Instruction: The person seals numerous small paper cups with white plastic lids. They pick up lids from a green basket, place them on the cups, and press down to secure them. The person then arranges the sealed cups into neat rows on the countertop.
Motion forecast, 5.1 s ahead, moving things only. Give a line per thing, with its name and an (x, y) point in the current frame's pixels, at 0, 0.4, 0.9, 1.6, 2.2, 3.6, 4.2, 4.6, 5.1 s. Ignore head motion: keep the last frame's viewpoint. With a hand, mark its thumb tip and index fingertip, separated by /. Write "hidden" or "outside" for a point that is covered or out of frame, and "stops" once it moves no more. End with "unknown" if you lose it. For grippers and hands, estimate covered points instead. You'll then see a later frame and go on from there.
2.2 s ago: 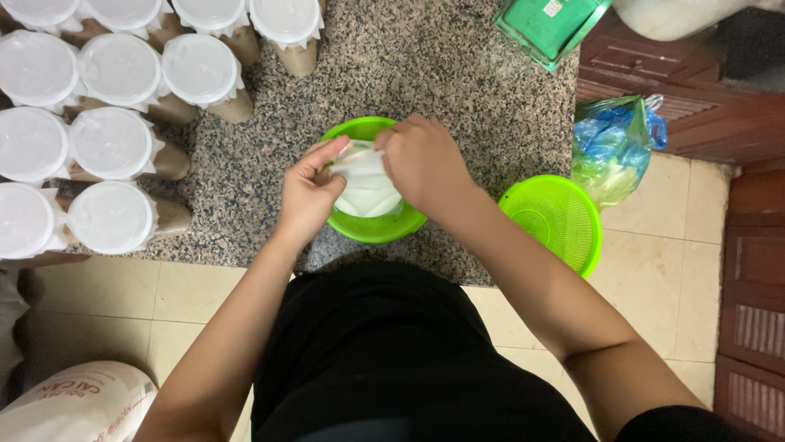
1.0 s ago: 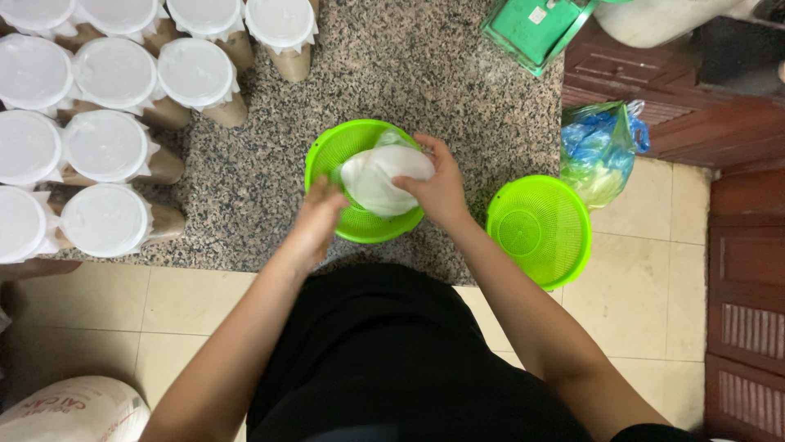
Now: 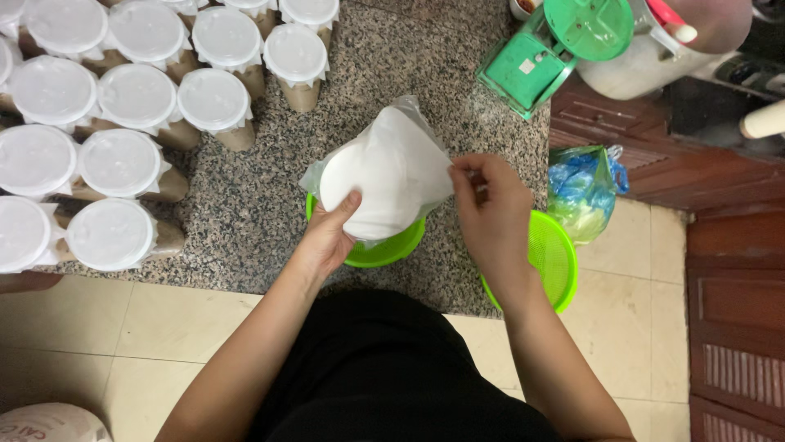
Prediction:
clear plastic bag of white round sheets: (379, 176) (387, 181) (387, 188) (378, 181) (393, 198) (387, 224) (352, 196) (369, 202) (355, 201)
left hand: (356, 194)/(357, 171) (362, 193)/(361, 170) (372, 198)/(370, 169) (363, 189)/(356, 166) (347, 206)/(351, 182) (367, 190)/(379, 198) (316, 167)/(340, 182) (334, 175)/(353, 188) (307, 163)/(331, 180)
right hand: (451, 172)/(457, 166) (467, 181)/(467, 178) (432, 183)/(433, 186) (457, 154)/(463, 135) (439, 169)/(426, 174) (428, 179)/(411, 182) (460, 168)/(472, 149) (387, 191)/(401, 184) (385, 203)/(395, 178)

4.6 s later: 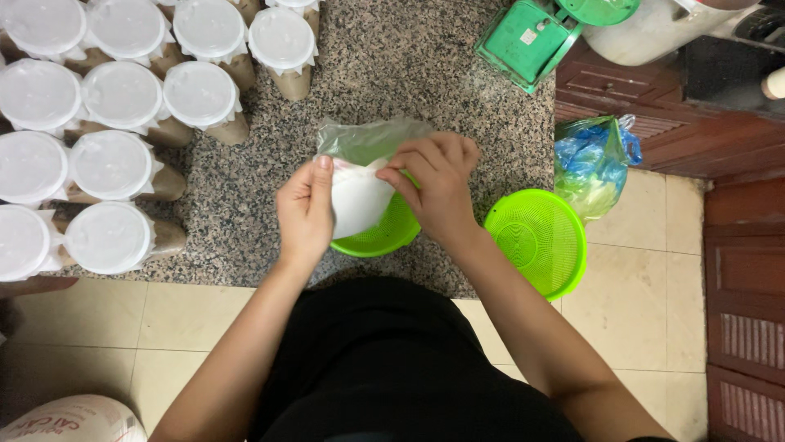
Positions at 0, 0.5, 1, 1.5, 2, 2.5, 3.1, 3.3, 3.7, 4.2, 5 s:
clear plastic bag of white round sheets: (362, 188) (348, 187) (357, 178) (375, 206) (388, 237) (381, 245) (392, 239) (393, 236) (392, 234) (396, 232) (409, 257)
green plastic basket: (364, 198) (364, 198) (364, 198) (364, 198) (364, 198) (370, 187) (360, 167) stops
left hand: (324, 161)/(346, 174) (295, 150)/(322, 167) (301, 155)/(327, 160) (316, 162)/(346, 173) (362, 204)/(376, 193) (367, 217)/(375, 213) (375, 214)/(379, 212) (376, 212)/(379, 208) (360, 235)/(369, 225) (387, 256)/(376, 221) (381, 238)/(384, 232)
right hand: (379, 176)/(395, 167) (379, 189)/(388, 161) (390, 169)/(407, 172) (406, 182)/(406, 157) (414, 204)/(400, 200) (415, 212)/(396, 221) (435, 210)/(425, 213) (429, 224)/(430, 215) (433, 240)/(425, 232) (418, 248)/(420, 225) (438, 232)/(434, 229)

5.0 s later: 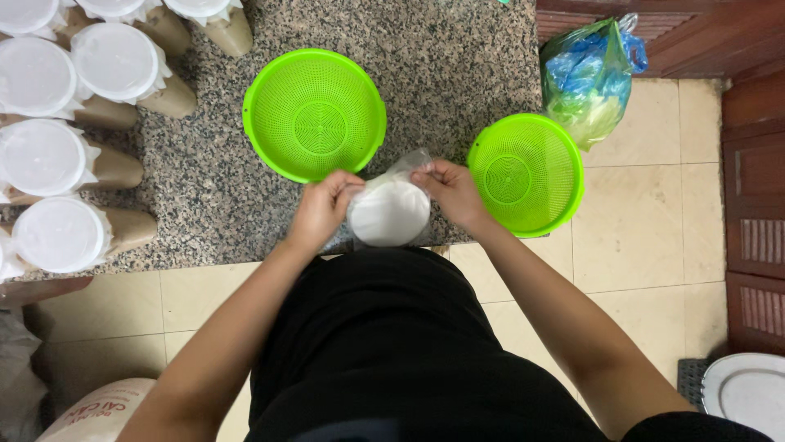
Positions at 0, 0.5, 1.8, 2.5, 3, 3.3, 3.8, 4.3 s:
clear plastic bag of white round sheets: (389, 209) (376, 207) (375, 200) (375, 203) (376, 204) (375, 204) (376, 201) (339, 208)
green plastic basket: (314, 117) (314, 97) stops
left hand: (354, 192)/(357, 186) (327, 185)/(345, 178) (324, 209)/(328, 203) (372, 219)/(344, 176) (361, 200)/(341, 172) (363, 209)/(337, 180) (352, 183)/(357, 200) (292, 189)/(313, 189)
right hand: (416, 177)/(412, 174) (408, 172)/(403, 170) (429, 179)/(416, 164) (382, 216)/(398, 172) (394, 186)/(415, 174) (387, 191)/(408, 185) (394, 170)/(411, 175) (360, 159)/(344, 171)

